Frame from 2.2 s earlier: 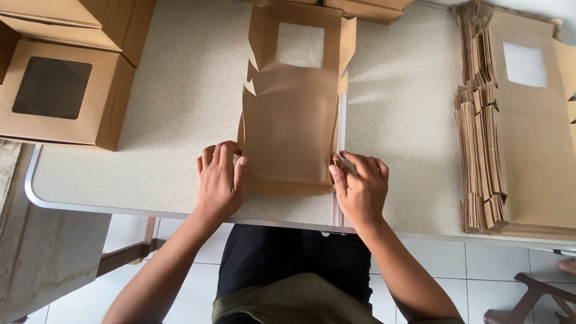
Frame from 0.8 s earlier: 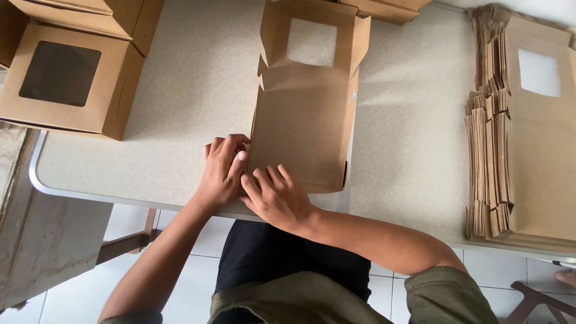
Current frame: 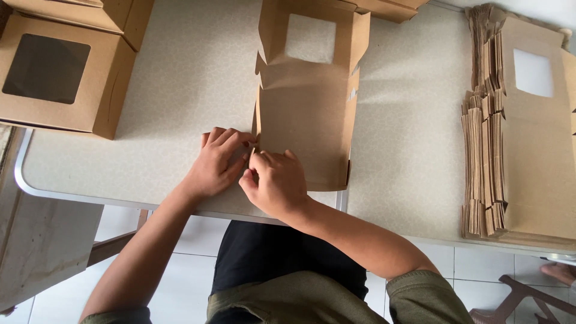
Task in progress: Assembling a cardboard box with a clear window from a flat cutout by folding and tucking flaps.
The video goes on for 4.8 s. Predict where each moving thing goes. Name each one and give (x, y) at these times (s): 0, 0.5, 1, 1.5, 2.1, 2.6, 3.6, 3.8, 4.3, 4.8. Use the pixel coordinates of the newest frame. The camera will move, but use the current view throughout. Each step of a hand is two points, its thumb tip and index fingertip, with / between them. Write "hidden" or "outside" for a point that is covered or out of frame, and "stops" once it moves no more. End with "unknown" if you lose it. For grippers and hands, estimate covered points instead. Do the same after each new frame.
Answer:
brown cardboard window box: (306, 99) (303, 100) (303, 99) (307, 97) (310, 95) (315, 97) (321, 94) (319, 93) (314, 95) (315, 100)
left hand: (247, 159)/(254, 143) (250, 154)/(248, 142) (245, 153)/(246, 143) (240, 161)/(246, 145) (246, 159)/(255, 144) (265, 183)/(259, 146) (267, 173)/(268, 137) (266, 173)/(271, 141) (280, 163)/(276, 129) (298, 151)/(273, 111)
right hand: (249, 173)/(255, 173) (240, 168)/(250, 174) (247, 165)/(253, 174) (239, 156)/(245, 160) (244, 152)/(250, 162) (249, 149)/(259, 154) (284, 145)/(288, 136) (348, 98)/(353, 91) (338, 96)/(360, 63) (360, 92)/(356, 76)

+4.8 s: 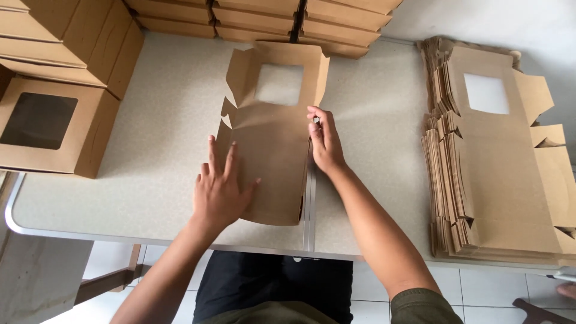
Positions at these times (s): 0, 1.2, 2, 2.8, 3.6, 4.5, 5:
brown cardboard window box: (272, 133) (258, 135) (254, 135) (270, 134) (270, 132) (267, 129) (267, 136)
left hand: (259, 180)/(234, 146) (225, 175)/(204, 137) (227, 176)/(207, 140) (236, 169)/(215, 134) (231, 112)/(227, 116) (227, 106)/(228, 125) (233, 124)/(232, 111)
right hand: (313, 124)/(309, 110) (290, 151)/(284, 157) (287, 160)/(283, 167) (310, 150)/(298, 157) (308, 152)/(296, 158) (312, 147)/(299, 149) (312, 146)/(300, 144)

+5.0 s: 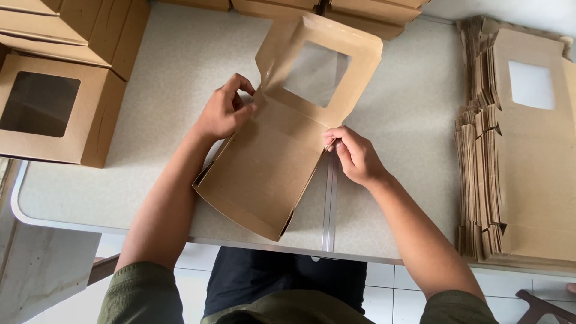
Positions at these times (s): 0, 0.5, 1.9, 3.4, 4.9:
brown cardboard window box: (288, 128) (286, 125) (306, 111) (342, 129) (297, 123)
left hand: (251, 112)/(250, 97) (248, 105)/(242, 106) (253, 104)/(256, 81) (296, 158)/(302, 156) (254, 109)/(269, 105)
right hand: (338, 141)/(325, 138) (327, 146)/(322, 149) (356, 122)/(351, 136) (375, 111)/(367, 127) (344, 140)/(328, 141)

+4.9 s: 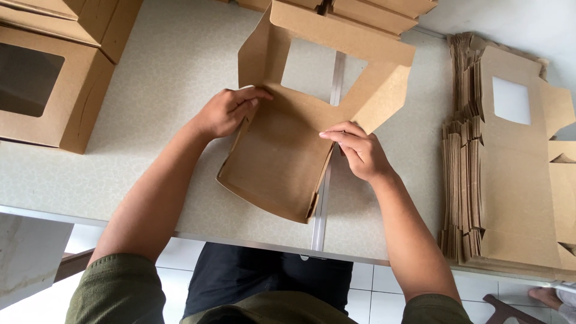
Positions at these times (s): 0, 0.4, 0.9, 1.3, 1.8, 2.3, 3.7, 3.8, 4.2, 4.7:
brown cardboard window box: (295, 119) (285, 117) (277, 116) (290, 109) (296, 106) (306, 121) (291, 131) (285, 126) (281, 104) (277, 111)
left hand: (252, 102)/(268, 99) (242, 92)/(262, 91) (241, 87)/(250, 85) (248, 85)/(244, 50) (254, 89)/(265, 87) (262, 107)/(260, 60) (251, 99)/(255, 111) (247, 89)/(249, 111) (231, 77)/(242, 93) (233, 73)/(249, 73)
right hand: (341, 139)/(325, 139) (331, 144)/(315, 144) (319, 153)/(300, 149) (338, 131)/(322, 126) (375, 120)/(377, 108) (364, 129)/(372, 124) (323, 139)/(332, 113) (326, 140)/(332, 118) (331, 131)/(336, 114) (328, 145)/(320, 121)

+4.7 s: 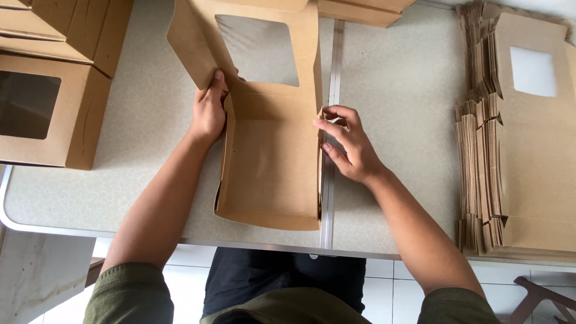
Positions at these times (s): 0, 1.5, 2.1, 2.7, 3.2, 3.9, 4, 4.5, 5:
brown cardboard window box: (270, 112) (318, 119) (316, 117) (338, 120) (308, 105) (292, 111) (292, 111) (295, 110) (301, 101)
left hand: (221, 77)/(238, 75) (258, 109)/(267, 90) (242, 101)/(251, 102) (295, 174)/(296, 125) (279, 122)/(270, 82) (262, 96)/(262, 74) (262, 95)/(262, 74) (265, 86)/(265, 67) (254, 103)/(253, 88)
right hand: (326, 143)/(315, 119) (364, 105)/(350, 89) (379, 136)/(370, 116) (377, 102)/(370, 78) (350, 141)/(355, 99) (343, 135)/(330, 130) (336, 141)/(321, 132) (314, 154)/(330, 127) (352, 136)/(348, 124)

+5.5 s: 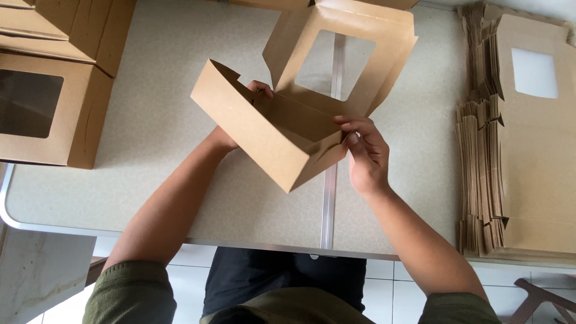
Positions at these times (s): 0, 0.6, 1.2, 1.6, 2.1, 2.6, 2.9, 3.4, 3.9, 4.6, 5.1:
brown cardboard window box: (301, 108) (306, 112) (305, 110) (314, 122) (304, 114) (301, 128) (302, 137) (297, 137) (298, 137) (298, 134) (299, 130)
left hand: (259, 102)/(258, 90) (267, 98)/(267, 88) (265, 106)/(268, 95) (273, 114)/(279, 107) (255, 94)/(264, 83) (259, 106)/(269, 85) (263, 103)/(271, 81) (256, 109)/(264, 84) (264, 114)/(269, 84) (269, 111)/(270, 77) (287, 91)/(286, 54)
right hand: (352, 136)/(343, 128) (324, 156)/(345, 122) (393, 131)/(418, 97) (407, 158)/(453, 107) (362, 167)/(401, 132) (407, 135)/(451, 93) (411, 136)/(466, 98) (369, 170)/(391, 141) (343, 189)/(372, 176) (327, 214)/(347, 177) (319, 212)/(338, 166)

